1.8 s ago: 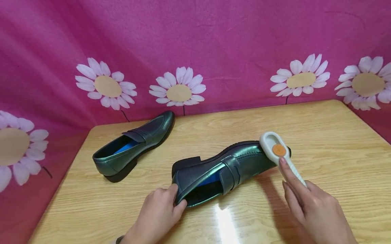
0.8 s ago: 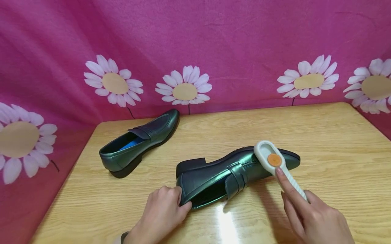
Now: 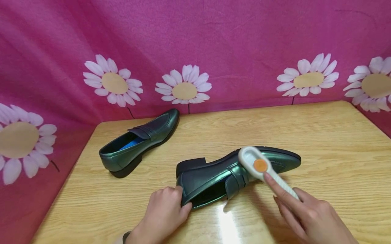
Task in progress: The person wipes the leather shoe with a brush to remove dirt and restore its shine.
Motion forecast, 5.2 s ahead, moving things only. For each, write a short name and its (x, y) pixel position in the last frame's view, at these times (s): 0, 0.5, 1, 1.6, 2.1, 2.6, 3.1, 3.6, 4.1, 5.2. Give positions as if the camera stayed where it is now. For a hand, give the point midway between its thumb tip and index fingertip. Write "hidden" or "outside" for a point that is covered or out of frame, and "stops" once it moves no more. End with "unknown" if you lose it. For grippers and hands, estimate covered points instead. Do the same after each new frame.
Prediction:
dark green leather loafer: (233, 175) (234, 179) (234, 181) (237, 184) (237, 191) (236, 188) (237, 184) stops
white shoe brush with orange button: (268, 173) (253, 171) (262, 171) (248, 190) (255, 204) (244, 198) (235, 193) (246, 185) (225, 213) (215, 198)
left hand: (189, 197) (188, 204) (187, 209) (187, 212) (190, 214) (189, 215) (189, 216) (186, 221) stops
right hand: (268, 184) (255, 187) (259, 189) (251, 203) (253, 209) unknown

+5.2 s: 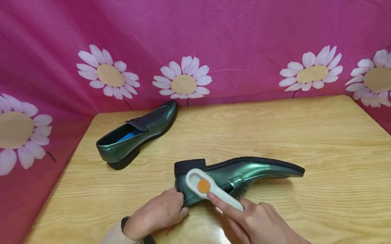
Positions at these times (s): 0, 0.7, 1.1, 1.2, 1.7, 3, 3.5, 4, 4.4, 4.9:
dark green leather loafer: (234, 178) (233, 174) (232, 176) (232, 175) (232, 168) (232, 165) (231, 162) (230, 151) (222, 153) (181, 150)
white shoe brush with orange button: (213, 191) (195, 188) (212, 212) (206, 204) (209, 201) (224, 200) (202, 188) (248, 185) (260, 190) (280, 175)
left hand: (185, 212) (186, 206) (189, 209) (191, 209) (185, 205) (186, 201) (184, 195) (184, 157) (183, 147) (147, 153)
right hand: (218, 207) (202, 202) (208, 224) (207, 218) (206, 212) (214, 219) (206, 203) (250, 193) (263, 194) (283, 178)

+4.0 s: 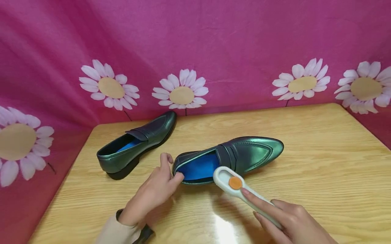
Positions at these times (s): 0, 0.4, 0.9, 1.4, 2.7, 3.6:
dark green leather loafer: (227, 159) (220, 160) (180, 159) (161, 152) (159, 155) (159, 156)
white shoe brush with orange button: (246, 191) (258, 196) (277, 181) (281, 178) (308, 166) (307, 168)
left hand: (183, 166) (182, 155) (146, 162) (129, 158) (129, 166) (128, 165)
right hand: (248, 200) (260, 200) (280, 184) (286, 180) (314, 176) (310, 176)

